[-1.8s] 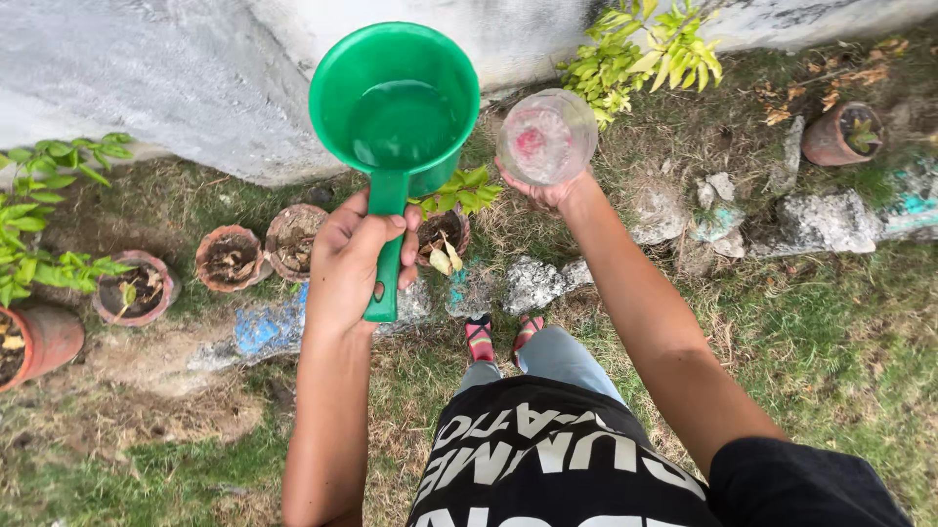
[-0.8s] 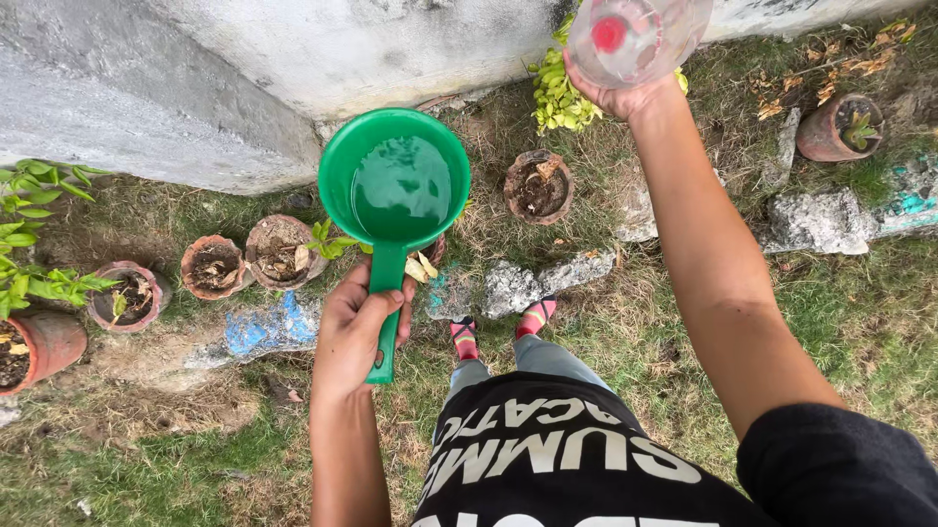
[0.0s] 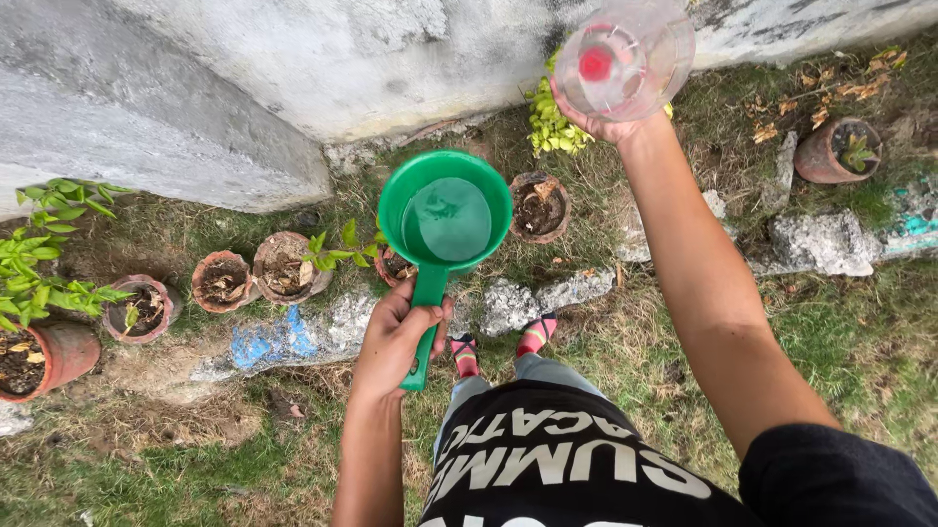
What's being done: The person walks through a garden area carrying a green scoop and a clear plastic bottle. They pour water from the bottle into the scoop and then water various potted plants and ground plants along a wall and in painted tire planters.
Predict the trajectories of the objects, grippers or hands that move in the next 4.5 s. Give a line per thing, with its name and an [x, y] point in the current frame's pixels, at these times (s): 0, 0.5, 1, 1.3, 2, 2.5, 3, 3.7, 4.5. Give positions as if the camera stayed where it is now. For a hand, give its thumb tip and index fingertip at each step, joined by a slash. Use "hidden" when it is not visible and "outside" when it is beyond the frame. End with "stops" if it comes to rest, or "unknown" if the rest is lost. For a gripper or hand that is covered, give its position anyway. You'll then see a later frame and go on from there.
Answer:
green plastic scoop: [444, 228] [441, 254] [396, 289] [370, 306] [414, 311] [482, 305] [618, 327] [929, 188] outside
clear plastic bottle with red cap: [623, 59] [589, 171] [548, 220] [536, 224] [500, 229] [546, 240] [693, 264] outside outside
left hand: [437, 308]/[446, 291] [426, 331]/[437, 309] [373, 359]/[384, 351] [346, 373]/[360, 359] [374, 358]/[389, 351] [450, 353]/[459, 347] [597, 382]/[595, 365] [898, 257]/[895, 246] outside
right hand: [648, 43]/[581, 53] [601, 144]/[566, 148] [563, 200]/[523, 201] [557, 209]/[517, 203] [534, 217]/[511, 205] [606, 234]/[571, 217] [766, 250]/[714, 233] outside outside

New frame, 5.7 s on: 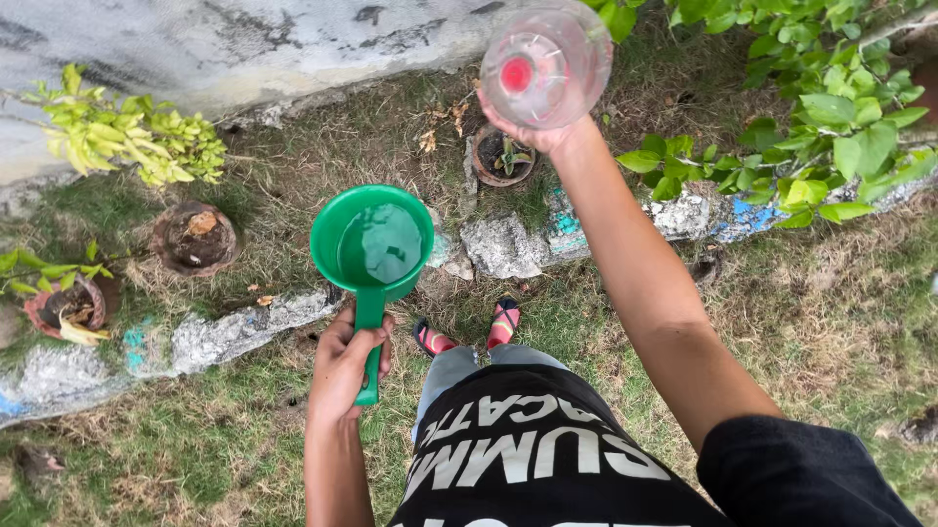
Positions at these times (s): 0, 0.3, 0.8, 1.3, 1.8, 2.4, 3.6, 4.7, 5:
green plastic scoop: [371, 255] [384, 255] [426, 259] [658, 252] [925, 316] outside outside outside outside
clear plastic bottle with red cap: [545, 64] [532, 97] [602, 116] [853, 234] outside outside outside outside outside
left hand: [384, 329]/[386, 316] [388, 330]/[393, 318] [421, 335]/[426, 319] [605, 330]/[619, 306] [852, 353]/[868, 339] outside outside outside outside
right hand: [553, 51]/[502, 63] [543, 69]/[506, 78] [627, 70]/[586, 70] [915, 183]/[865, 164] outside outside outside outside outside

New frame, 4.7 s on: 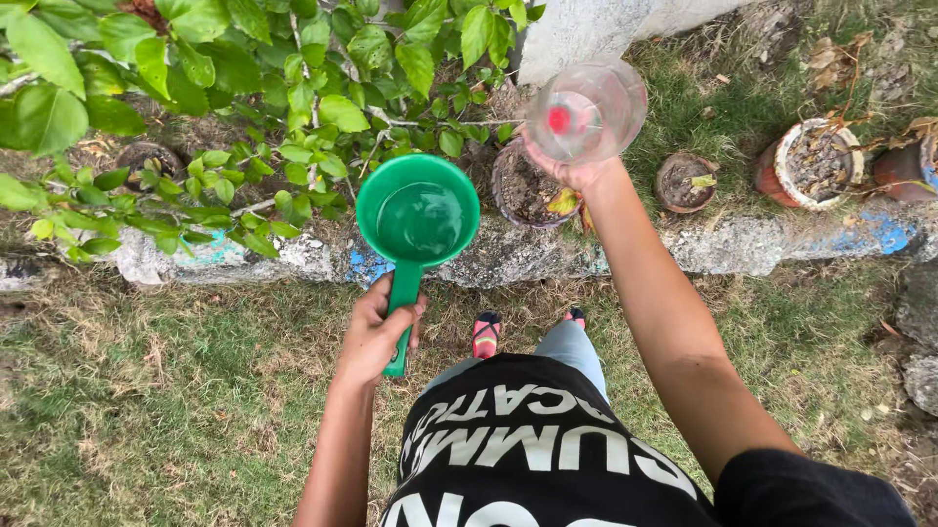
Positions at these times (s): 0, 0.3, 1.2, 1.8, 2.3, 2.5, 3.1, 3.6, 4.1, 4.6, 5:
green plastic scoop: [416, 227] [396, 239] [376, 262] [374, 249] [425, 115] [445, 91] [462, 67] [433, 119] [398, 217] [483, 211] [631, 132]
clear plastic bottle with red cap: [586, 113] [607, 99] [597, 95] [572, 112] [578, 114] [573, 116] [560, 119] [579, 113] [626, 81] [771, 94] [856, 128]
left hand: [414, 310]/[422, 282] [391, 328]/[400, 297] [374, 349]/[383, 306] [374, 342]/[383, 300] [441, 234]/[448, 180] [469, 206]/[469, 149] [491, 176]/[474, 107] [417, 195]/[427, 182] [390, 281]/[397, 267] [463, 287]/[472, 259] [608, 234]/[606, 197]
right hand: [593, 104]/[546, 110] [607, 101]/[558, 105] [613, 95]/[549, 107] [585, 111]/[528, 122] [565, 108]/[529, 112] [557, 104]/[515, 111] [558, 101]/[515, 96] [583, 115]/[541, 117] [629, 85]/[577, 91] [759, 88]/[707, 83] [849, 126]/[802, 116]

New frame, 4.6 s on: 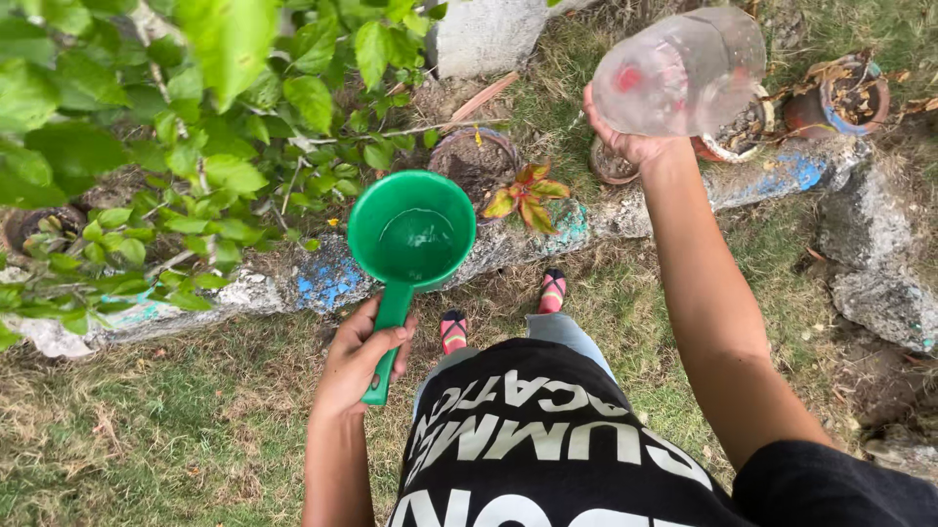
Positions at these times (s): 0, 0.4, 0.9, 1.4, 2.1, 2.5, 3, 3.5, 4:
green plastic scoop: [410, 246] [544, 145] [644, 132] [640, 140] [579, 171] [590, 167] [579, 143] [607, 127] [649, 125]
clear plastic bottle with red cap: [677, 73] [760, 92] [772, 82] [773, 60] [767, 65] [761, 60] [757, 59] [804, 54] outside
left hand: [404, 330]/[409, 297] [537, 256]/[530, 215] [640, 233]/[629, 198] [654, 240]/[637, 209] [616, 266]/[599, 246] [623, 262]/[601, 232] [608, 238]/[584, 199] [612, 219]/[604, 191] [661, 205]/[649, 177]
right hand: [665, 69]/[615, 70] [753, 91]/[711, 86] [771, 77]/[728, 80] [773, 47]/[736, 52] [781, 48]/[731, 54] [769, 35]/[717, 47] [763, 36]/[714, 41] [809, 29]/[766, 29] outside

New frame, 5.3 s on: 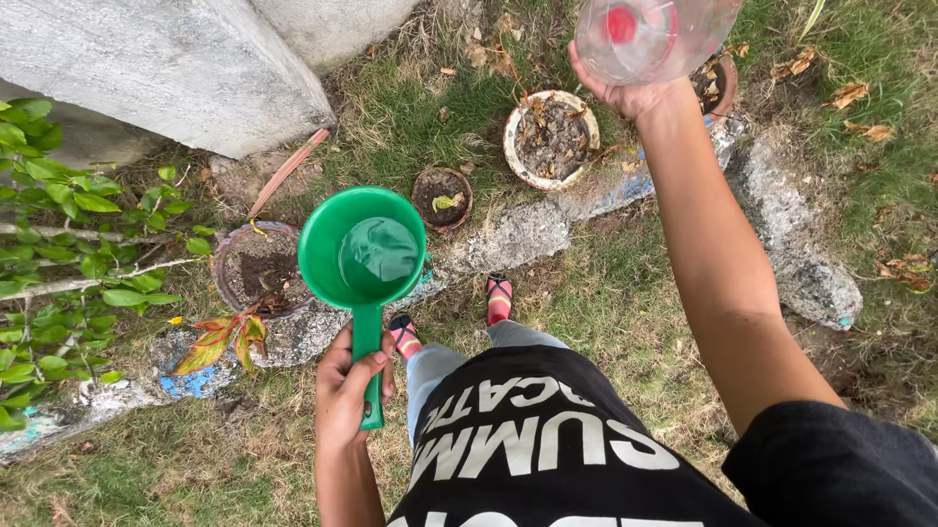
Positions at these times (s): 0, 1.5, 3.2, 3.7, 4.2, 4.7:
green plastic scoop: [362, 266] [405, 283] [397, 267] [418, 223] [543, 173] [640, 179]
clear plastic bottle with red cap: [654, 32] [643, 106] hidden hidden outside outside
left hand: [381, 353]/[380, 319] [414, 371]/[413, 332] [411, 352]/[409, 316] [424, 309]/[424, 279] [570, 250]/[561, 229] [665, 260]/[655, 238]
right hand: [655, 5]/[600, 19] [662, 91]/[599, 102] unknown

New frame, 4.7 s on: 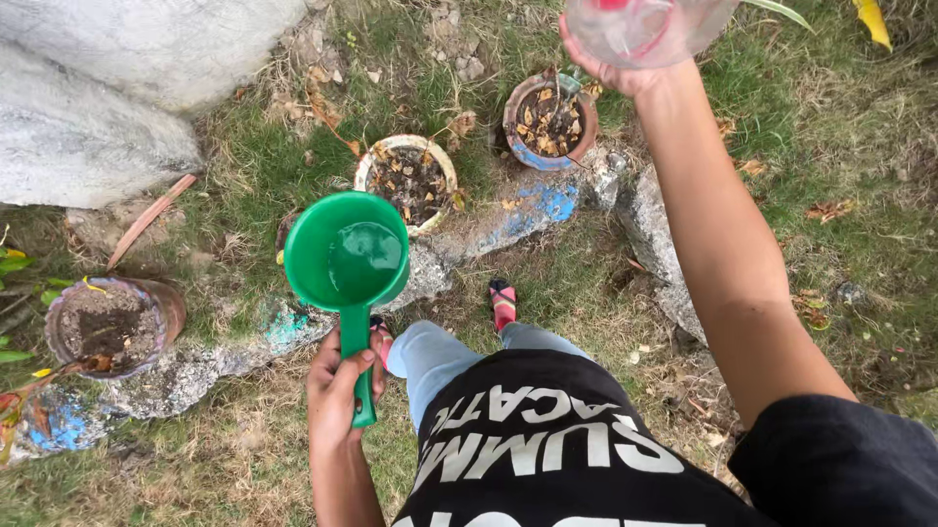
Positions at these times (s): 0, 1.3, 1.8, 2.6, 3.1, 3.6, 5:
green plastic scoop: [347, 268] [381, 282] [389, 279] [319, 270] [415, 235] [530, 209] outside
clear plastic bottle with red cap: [648, 25] [587, 71] [647, 92] [630, 68] outside outside [845, 10]
left hand: [370, 356]/[372, 329] [392, 365]/[392, 340] [394, 368]/[397, 338] [321, 349]/[330, 333] [415, 316]/[418, 297] [539, 298]/[537, 275] [643, 64]/[644, 55]
right hand: outside/[589, 1] [613, 40]/[555, 48] [661, 65]/[602, 72] [654, 58]/[598, 50] outside outside outside

